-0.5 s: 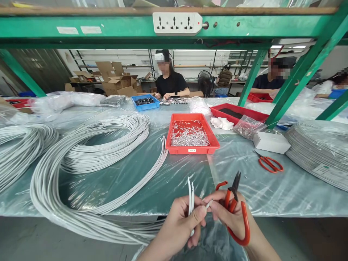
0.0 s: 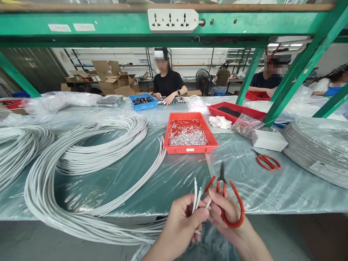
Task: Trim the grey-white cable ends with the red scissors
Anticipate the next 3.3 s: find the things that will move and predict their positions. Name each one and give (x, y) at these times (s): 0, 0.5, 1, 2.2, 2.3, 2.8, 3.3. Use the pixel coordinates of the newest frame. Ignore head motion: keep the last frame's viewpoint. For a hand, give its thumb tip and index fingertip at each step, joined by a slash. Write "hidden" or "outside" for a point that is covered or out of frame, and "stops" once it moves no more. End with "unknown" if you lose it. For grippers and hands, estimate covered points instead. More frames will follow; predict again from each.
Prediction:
red-handled scissors: (223, 194) (230, 204) (231, 203) (224, 199) (219, 196) (238, 198) (226, 209)
left hand: (210, 207)/(205, 215) (208, 205)/(201, 211) (205, 209)/(207, 222) (206, 204)/(200, 211) (208, 206)/(200, 213) (202, 203)/(207, 217) (205, 195)/(208, 211)
right hand: (208, 190)/(208, 205) (205, 199)/(203, 204) (207, 199)/(206, 210) (209, 192)/(207, 207) (208, 193)/(206, 210) (213, 198)/(221, 206) (220, 205)/(217, 216)

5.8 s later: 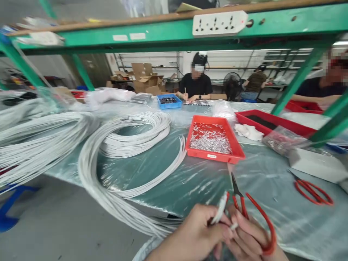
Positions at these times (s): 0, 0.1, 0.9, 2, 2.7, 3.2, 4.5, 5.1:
red-handled scissors: (246, 210) (259, 229) (256, 221) (281, 238) (266, 235) (254, 235) (253, 150) (280, 195)
bunch of grey-white cables: (219, 216) (217, 219) (213, 212) (218, 218) (207, 210) (212, 209) hidden hidden
left hand: (236, 232)/(234, 241) (232, 221)/(232, 238) (231, 220)/(220, 227) (229, 218)/(233, 217) (221, 207)/(221, 204) (225, 210)/(230, 209) unknown
right hand: (235, 214)/(235, 235) (233, 213)/(232, 227) (228, 217)/(226, 224) (261, 227)/(268, 238) (271, 254)/(255, 215) (264, 254)/(247, 217) (250, 154)/(251, 154) (276, 198)/(281, 201)

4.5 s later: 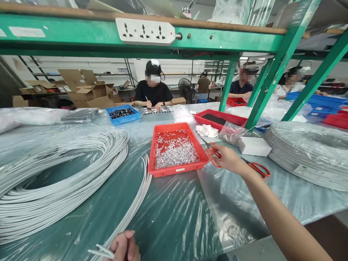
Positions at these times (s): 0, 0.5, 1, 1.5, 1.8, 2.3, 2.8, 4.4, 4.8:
red-handled scissors: (212, 152) (240, 185) (212, 150) (180, 182) (149, 215) (183, 159) (212, 199) hidden hidden
bunch of grey-white cables: hidden hidden hidden (114, 252) outside outside outside outside (186, 250)
red tray of metal bits: (176, 149) (176, 149) (176, 149) (176, 149) (176, 149) (174, 149) (185, 173) (188, 178) (188, 178)
right hand: (211, 157)/(212, 157) (239, 190)/(242, 190) (206, 156)/(209, 156) (177, 184)/(182, 183) (155, 220)/(154, 217) (184, 160)/(183, 157) (217, 217)/(210, 194) unknown

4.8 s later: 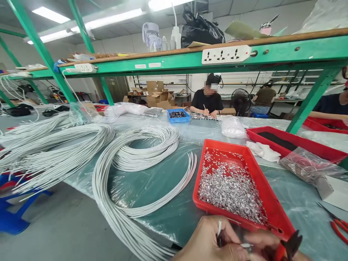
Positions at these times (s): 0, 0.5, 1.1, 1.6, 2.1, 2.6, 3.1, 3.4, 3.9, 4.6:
red-handled scissors: hidden hidden (261, 232) (275, 244) (279, 257) (281, 250) (272, 201) (258, 198) outside outside
bunch of grey-white cables: (226, 238) (224, 243) (223, 234) (228, 248) (226, 241) (232, 247) (223, 237) (225, 238) (228, 237) (236, 251)
left hand: (254, 260)/(236, 253) outside (245, 244)/(233, 248) (243, 244)/outside (245, 245)/(238, 260) (246, 250)/outside (245, 236)/(240, 244) (244, 238)/(242, 236) (232, 226)/(238, 226) (247, 248)/(244, 253)

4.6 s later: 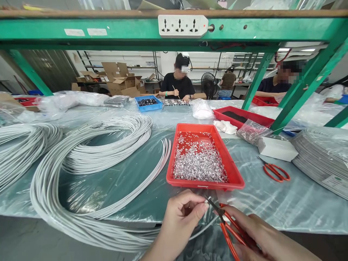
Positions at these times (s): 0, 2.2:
red-handled scissors: (227, 225) (223, 191)
right hand: (236, 244)/(219, 207) (207, 193)/(210, 206)

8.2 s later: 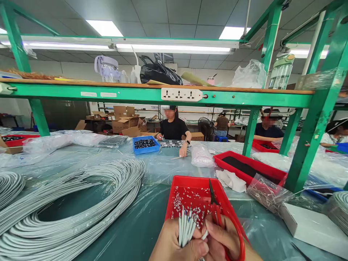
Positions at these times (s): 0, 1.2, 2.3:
red-handled scissors: (219, 216) (230, 225) (229, 233)
left hand: (214, 248)/(202, 257) (215, 243)/(208, 249) (218, 244)/(207, 255)
right hand: (207, 221)/(214, 249) (205, 233)/(212, 243) (208, 253)/(209, 243)

